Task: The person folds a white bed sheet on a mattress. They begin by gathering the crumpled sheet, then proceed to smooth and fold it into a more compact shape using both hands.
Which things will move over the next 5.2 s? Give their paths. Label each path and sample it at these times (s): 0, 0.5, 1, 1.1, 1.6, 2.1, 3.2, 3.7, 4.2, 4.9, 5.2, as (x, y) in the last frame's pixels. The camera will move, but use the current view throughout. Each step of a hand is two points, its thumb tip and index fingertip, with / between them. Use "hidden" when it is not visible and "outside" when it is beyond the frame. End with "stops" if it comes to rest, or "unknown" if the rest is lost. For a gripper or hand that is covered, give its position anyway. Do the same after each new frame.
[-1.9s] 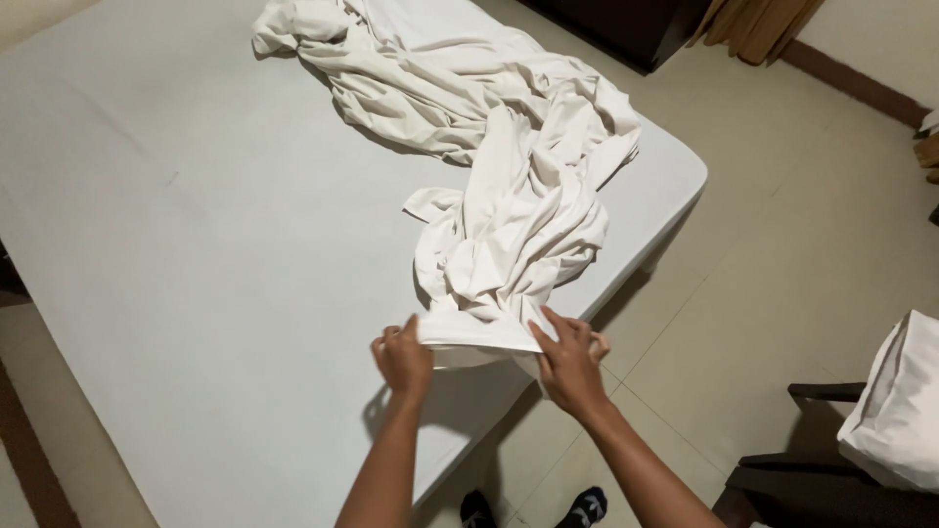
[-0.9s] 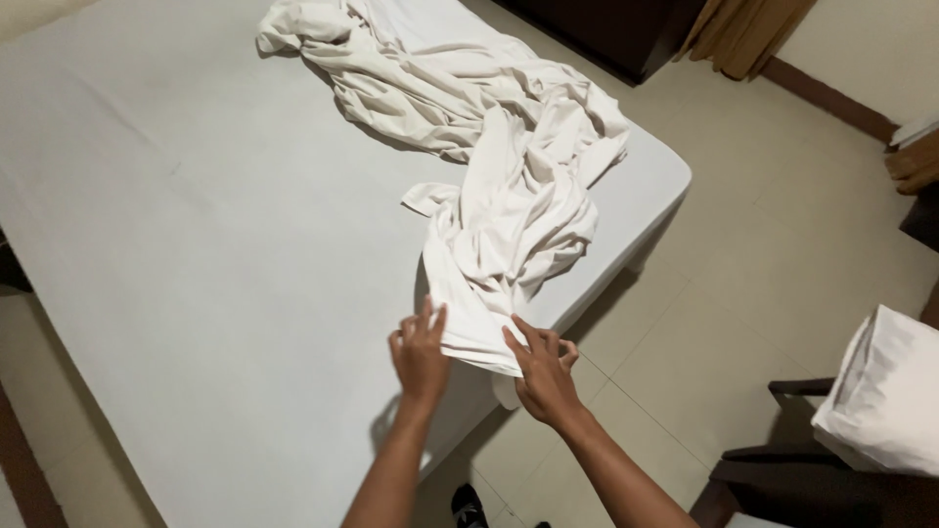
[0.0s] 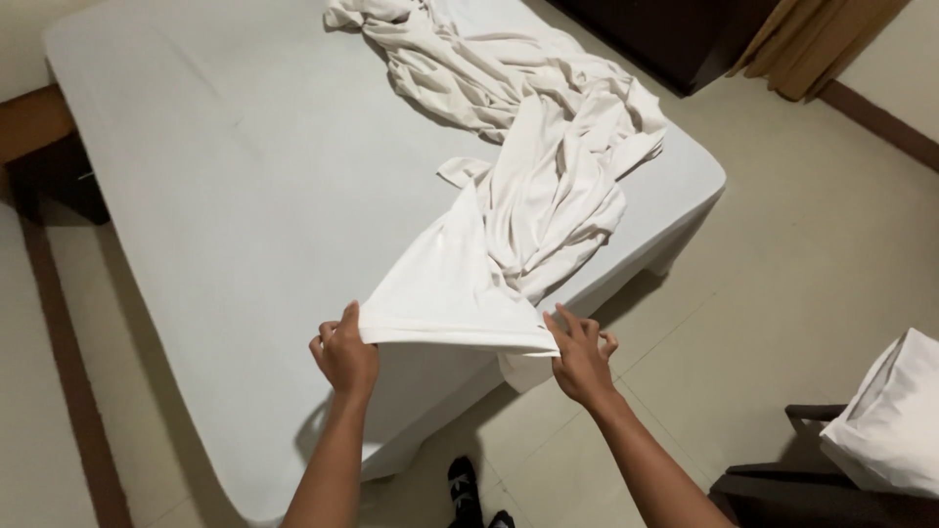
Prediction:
crumpled white bed sheet: (555, 139) (539, 151) (541, 151) (542, 148) (505, 158) (458, 178) (421, 208) (384, 225) (369, 224) (312, 243) (311, 242)
left hand: (359, 335)/(354, 304) (406, 351)/(405, 324) (423, 359)/(428, 337) (403, 350)/(408, 331) (272, 362)/(271, 332) (283, 382)/(287, 362) (177, 422)/(198, 387) (203, 463)/(209, 435) (223, 448)/(214, 400) (95, 503)/(96, 472) (81, 526)/(84, 497)
right hand: (566, 361)/(545, 318) (452, 399)/(468, 322) (467, 393)/(439, 346) (471, 408)/(435, 355) (451, 403)/(426, 360) (337, 443)/(349, 372) (324, 472)/(300, 425) (240, 482)/(224, 415) (236, 505)/(200, 445) (206, 513)/(180, 454) (216, 517)/(181, 474)

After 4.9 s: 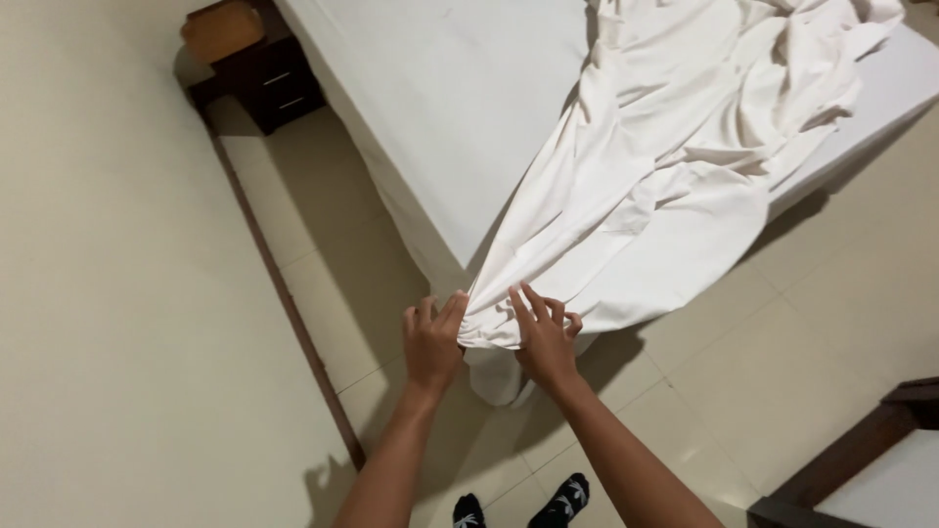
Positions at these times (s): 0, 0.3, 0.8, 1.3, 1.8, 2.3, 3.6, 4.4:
crumpled white bed sheet: (697, 81) (681, 85) (669, 90) (681, 88) (687, 66) stops
left hand: (458, 322)/(462, 294) (438, 343)/(443, 319) (489, 361)/(498, 336) (530, 396)/(528, 363) (450, 351)/(452, 317) (407, 284)/(408, 250) (378, 112)/(384, 89) (390, 46)/(399, 27)
right hand: (528, 344)/(512, 291) (526, 352)/(496, 315) (529, 371)/(503, 328) (566, 399)/(574, 338) (562, 367)/(575, 320) (580, 301)/(595, 256) (544, 151)/(565, 117) (532, 110)/(559, 89)

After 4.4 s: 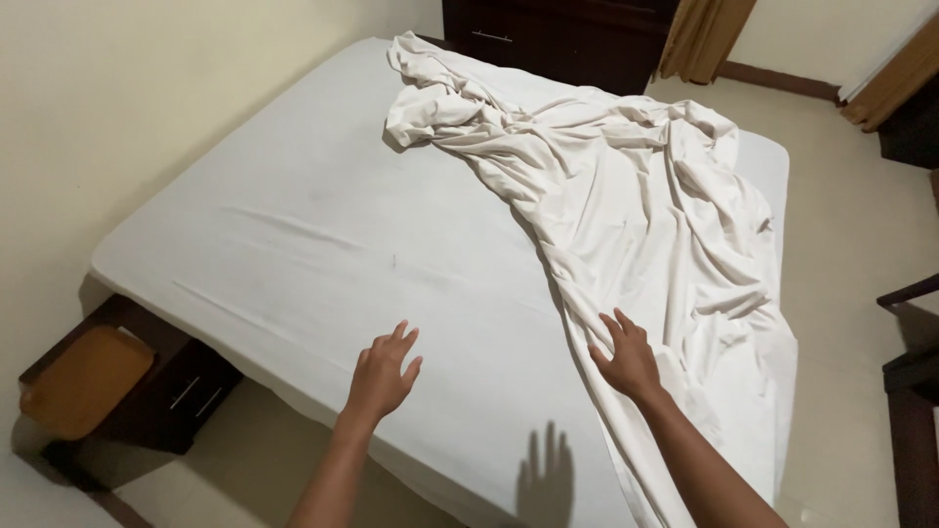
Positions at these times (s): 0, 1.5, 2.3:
left hand: (419, 360)/(416, 331) (511, 245)/(517, 230) (558, 231)/(580, 210)
right hand: (591, 348)/(603, 316) (571, 267)/(585, 243) (575, 255)/(592, 232)

